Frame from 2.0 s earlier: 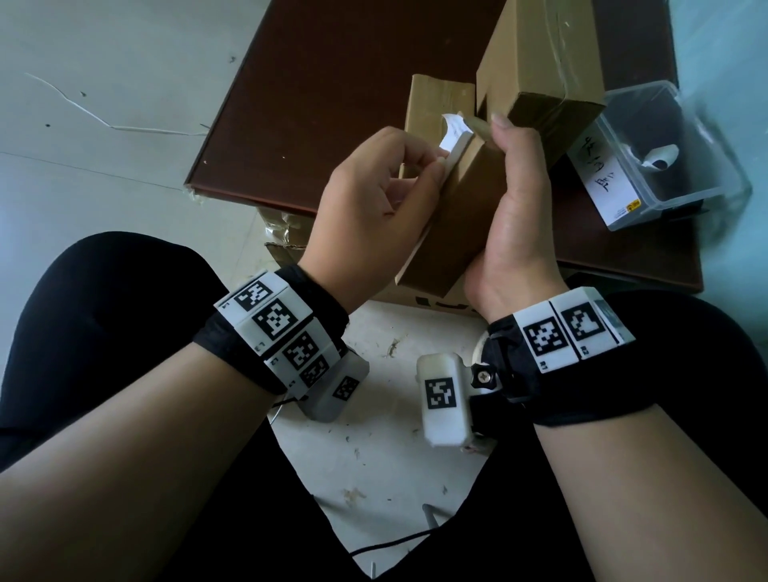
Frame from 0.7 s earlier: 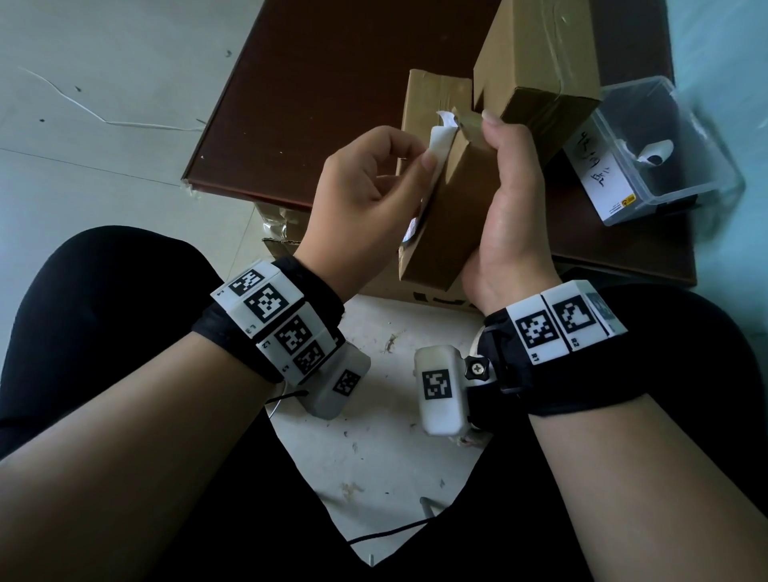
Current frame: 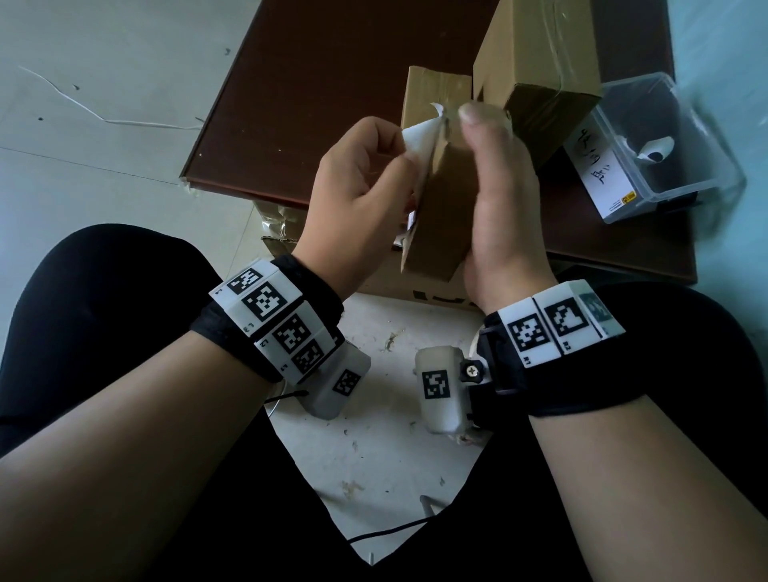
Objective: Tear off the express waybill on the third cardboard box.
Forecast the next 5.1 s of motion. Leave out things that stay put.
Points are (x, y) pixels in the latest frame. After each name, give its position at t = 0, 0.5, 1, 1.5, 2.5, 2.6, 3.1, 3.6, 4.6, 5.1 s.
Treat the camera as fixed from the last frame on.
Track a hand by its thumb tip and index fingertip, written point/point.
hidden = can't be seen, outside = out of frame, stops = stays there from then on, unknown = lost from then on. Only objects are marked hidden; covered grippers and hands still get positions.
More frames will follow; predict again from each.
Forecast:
small brown cardboard box: (442, 198) (434, 162) (441, 181) (482, 126) (499, 137) (498, 136) (485, 144) (476, 156) (462, 153) (446, 158)
white express waybill: (421, 146) (406, 119) (421, 135) (461, 85) (482, 105) (481, 106) (468, 120) (458, 129) (435, 135) (420, 123)
left hand: (406, 162)/(408, 171) (381, 121)/(385, 147) (385, 141)/(398, 155) (440, 155)/(429, 142) (435, 159)/(434, 159) (431, 161)/(427, 168) (423, 162)/(418, 175) (415, 128)/(414, 162) (424, 148)/(407, 180) (409, 146)/(403, 165)
right hand: (451, 109)/(446, 124) (407, 156)/(447, 130) (484, 112)/(433, 138) (492, 115)/(446, 111) (532, 127)/(498, 118) (532, 124)/(503, 115) (538, 140)/(479, 135) (527, 137)/(468, 131) (497, 120)/(447, 133) (486, 132)/(437, 142)

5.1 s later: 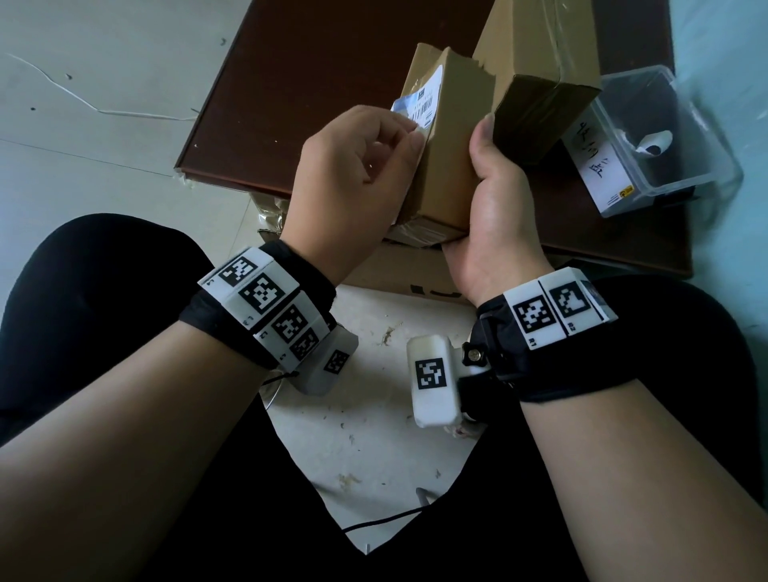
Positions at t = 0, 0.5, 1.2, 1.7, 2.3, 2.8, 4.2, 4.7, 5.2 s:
small brown cardboard box: (444, 150) (438, 143) (449, 184) (454, 189) (445, 188) (445, 184) (448, 184) (446, 186) (452, 185)
white express waybill: (418, 114) (406, 132) (438, 138) (435, 143) (425, 145) (421, 159) (419, 176) stops
left hand: (407, 137)/(400, 156) (385, 119)/(393, 142) (425, 164)/(411, 181) (412, 162)/(408, 182) (412, 156)/(410, 168) (409, 157)/(406, 176) (415, 142)/(412, 160) (399, 148)/(398, 159) (441, 149)/(419, 170)
right hand: (484, 124)/(435, 134) (477, 121)/(442, 127) (501, 104)/(436, 126) (495, 109)/(444, 130) (481, 115)/(433, 131) (479, 117)/(431, 137) (456, 101)/(441, 135) (447, 106)/(437, 132) (471, 91)/(435, 125)

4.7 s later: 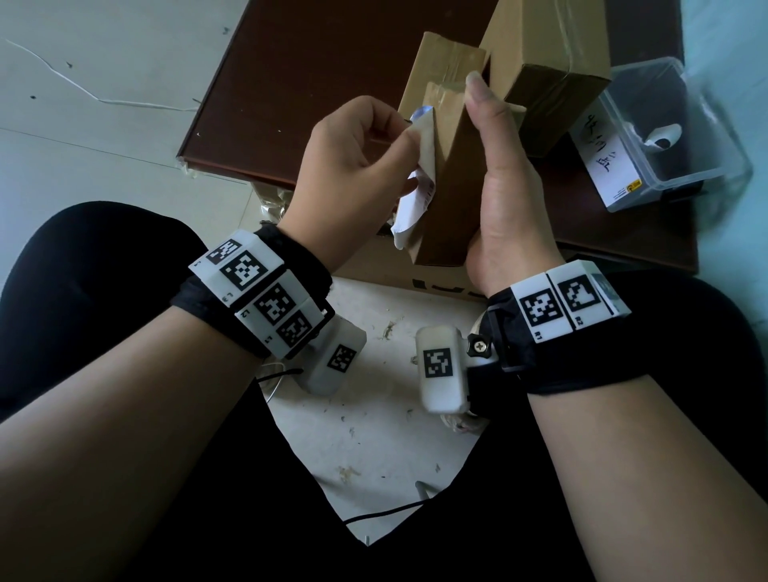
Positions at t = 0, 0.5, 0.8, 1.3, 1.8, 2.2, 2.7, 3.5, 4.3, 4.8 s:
small brown cardboard box: (452, 176) (459, 175) (459, 177) (457, 176) (457, 178) (462, 181) (468, 188) (467, 186) (467, 185) (474, 175)
white express waybill: (419, 168) (424, 170) (428, 163) (426, 158) (424, 165) (431, 167) (447, 158) (443, 167) (441, 169) (455, 143)
left hand: (406, 137)/(404, 148) (449, 138)/(426, 159) (438, 162)/(426, 173) (422, 150)/(419, 166) (415, 157)/(413, 173) (437, 147)/(434, 173) (435, 180)/(433, 196) (429, 171)/(418, 198) (421, 171)/(422, 197) (470, 187)/(433, 201)
right hand: (456, 93)/(444, 122) (481, 78)/(442, 114) (490, 81)/(445, 115) (499, 67)/(440, 125) (498, 64)/(443, 128) (511, 83)/(454, 129) (512, 76)/(458, 143) (519, 85)/(459, 134) (523, 88)/(461, 131) (533, 91)/(459, 137)

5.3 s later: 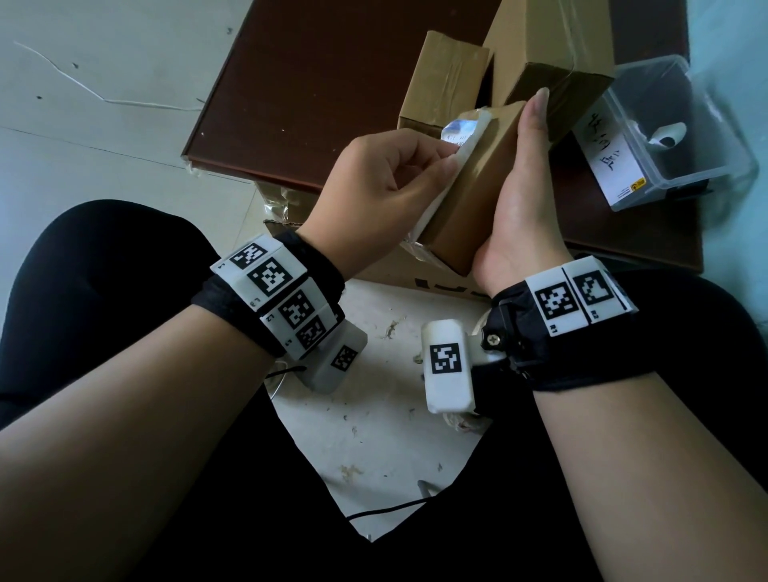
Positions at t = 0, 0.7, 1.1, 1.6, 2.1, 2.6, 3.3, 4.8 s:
small brown cardboard box: (472, 186) (458, 147) (500, 124) (501, 125) (484, 107) (484, 143) (486, 118) (482, 141)
white express waybill: (456, 156) (425, 131) (470, 107) (469, 111) (439, 92) (446, 107) (454, 76) (456, 103)
left hand: (443, 163)/(441, 180) (412, 106)/(413, 163) (450, 154)/(443, 164) (420, 142)/(435, 160) (435, 167)/(423, 115) (473, 179)/(444, 110) (456, 150)/(439, 113) (441, 154)/(435, 156)
right hand: (537, 94)/(452, 137) (489, 122)/(440, 126) (527, 95)/(473, 105) (544, 97)/(499, 122) (589, 80)/(482, 90) (520, 101)/(462, 98) (504, 125)/(472, 113) (532, 94)/(473, 127)

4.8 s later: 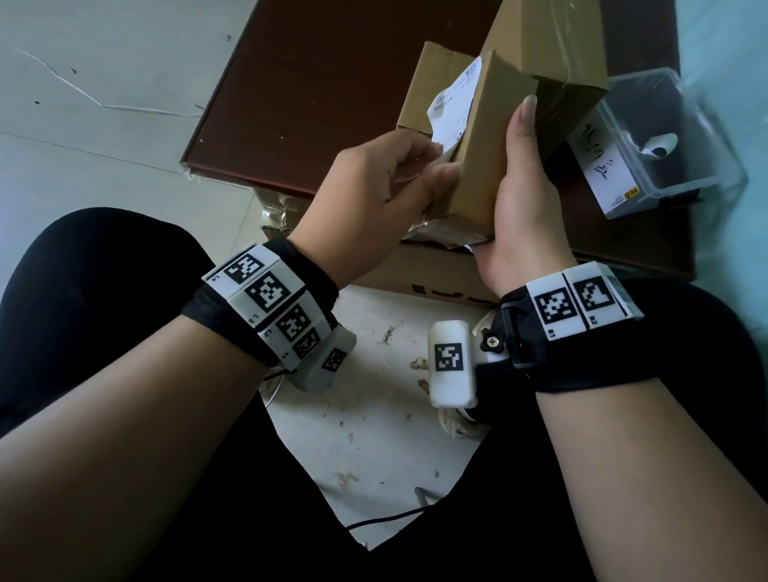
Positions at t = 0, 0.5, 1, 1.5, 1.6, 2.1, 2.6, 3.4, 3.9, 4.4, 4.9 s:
small brown cardboard box: (478, 150) (467, 157) (468, 154) (469, 153) (469, 153) (470, 152) (472, 145) (458, 178) stops
white express waybill: (452, 114) (446, 121) (447, 121) (448, 120) (447, 121) (448, 120) (448, 114) (445, 118) (444, 128) (438, 142) (436, 143)
left hand: (438, 163)/(432, 165) (418, 161)/(421, 171) (414, 158)/(414, 174) (410, 155)/(411, 175) (409, 155)/(410, 174) (409, 151)/(410, 172) (400, 145)/(403, 167) (433, 145)/(431, 138) (418, 151)/(423, 153) (412, 146)/(413, 160) (412, 144)/(410, 163)
right hand: (527, 105)/(469, 136) (520, 108)/(463, 143) (522, 106)/(465, 138) (526, 107)/(468, 137) (526, 108)/(470, 137) (528, 107)/(469, 135) (540, 107)/(471, 132) (522, 70)/(454, 111) (513, 78)/(447, 112) (513, 80)/(464, 109) (514, 83)/(458, 117)

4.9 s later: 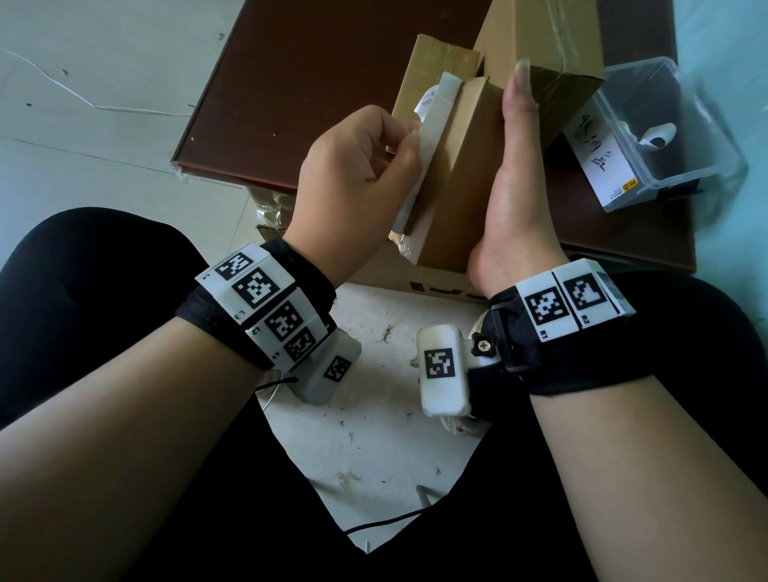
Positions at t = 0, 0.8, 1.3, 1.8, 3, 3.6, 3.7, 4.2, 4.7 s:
small brown cardboard box: (454, 174) (457, 177) (438, 170) (456, 146) (442, 167) (439, 169) (437, 166) (445, 167) (447, 169)
white express waybill: (430, 136) (428, 147) (419, 113) (432, 100) (435, 102) (430, 112) (427, 112) (433, 119) (423, 134)
left hand: (404, 138)/(404, 158) (403, 141)/(406, 162) (429, 147)/(426, 131) (418, 118)/(436, 109) (409, 115)/(415, 127) (388, 96)/(397, 117) (382, 96)/(401, 116) (414, 137)/(404, 150) (400, 139)/(400, 146)
right hand: (508, 72)/(452, 110) (520, 77)/(461, 108) (462, 128)/(420, 132) (523, 89)/(417, 115) (470, 119)/(409, 123) (466, 126)/(411, 131) (467, 128)/(414, 130) (465, 117)/(417, 127) (477, 114)/(419, 127)

